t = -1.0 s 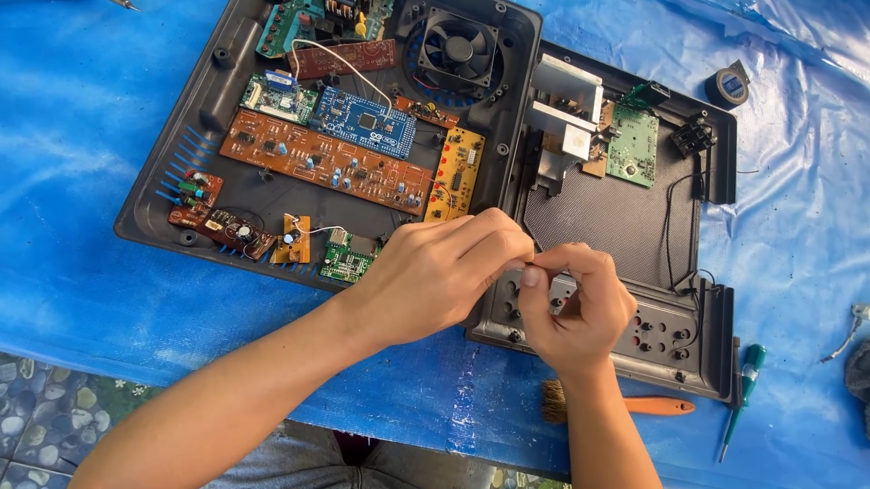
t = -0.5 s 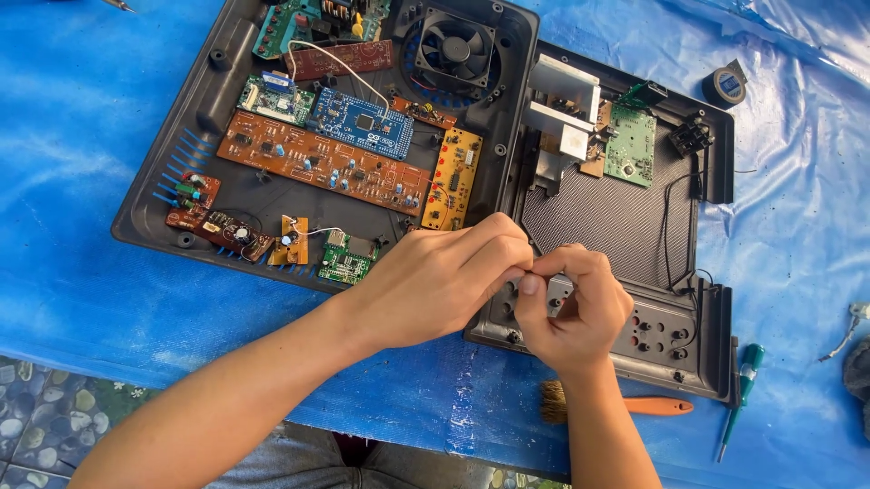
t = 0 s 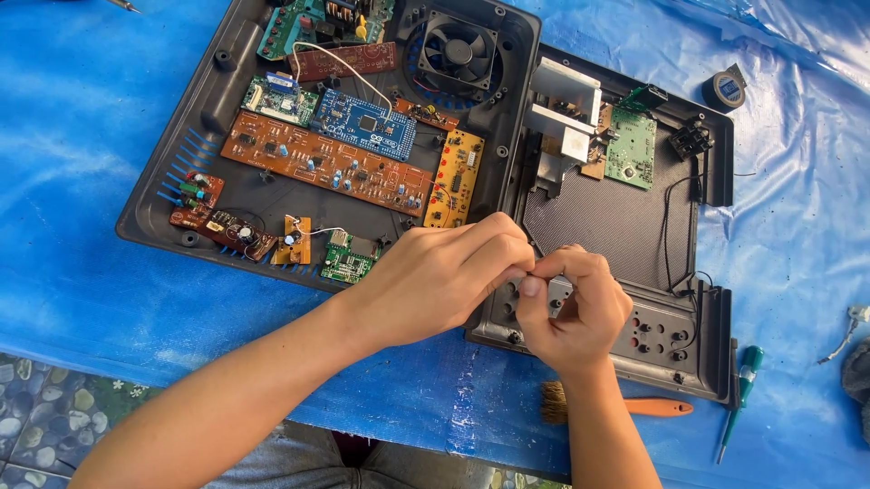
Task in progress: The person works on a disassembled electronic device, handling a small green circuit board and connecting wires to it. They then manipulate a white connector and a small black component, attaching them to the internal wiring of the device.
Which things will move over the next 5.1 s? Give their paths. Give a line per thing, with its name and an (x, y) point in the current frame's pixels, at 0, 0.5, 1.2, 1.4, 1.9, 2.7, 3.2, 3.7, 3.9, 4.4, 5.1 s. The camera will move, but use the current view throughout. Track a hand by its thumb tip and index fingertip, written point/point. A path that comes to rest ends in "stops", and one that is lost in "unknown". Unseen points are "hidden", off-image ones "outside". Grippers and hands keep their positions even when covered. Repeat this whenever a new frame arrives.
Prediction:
left hand: (516, 261)/(523, 269) (518, 260)/(521, 268) (525, 287)/(513, 289) (524, 285)/(509, 291) (524, 285)/(505, 291) (519, 280)/(505, 281) (510, 272)/(500, 276) (506, 269)/(509, 277) (513, 270)/(510, 273) (518, 264)/(517, 253) (518, 267)/(505, 270)
right hand: (533, 273)/(537, 275) (536, 276)/(540, 278) (539, 287)/(533, 281) (541, 288)/(534, 280) (540, 293)/(536, 288) (529, 291)/(535, 282) (529, 282)/(527, 277) (530, 279)/(536, 283) (536, 274)/(542, 278) (534, 261)/(538, 263) (535, 270)/(532, 267)

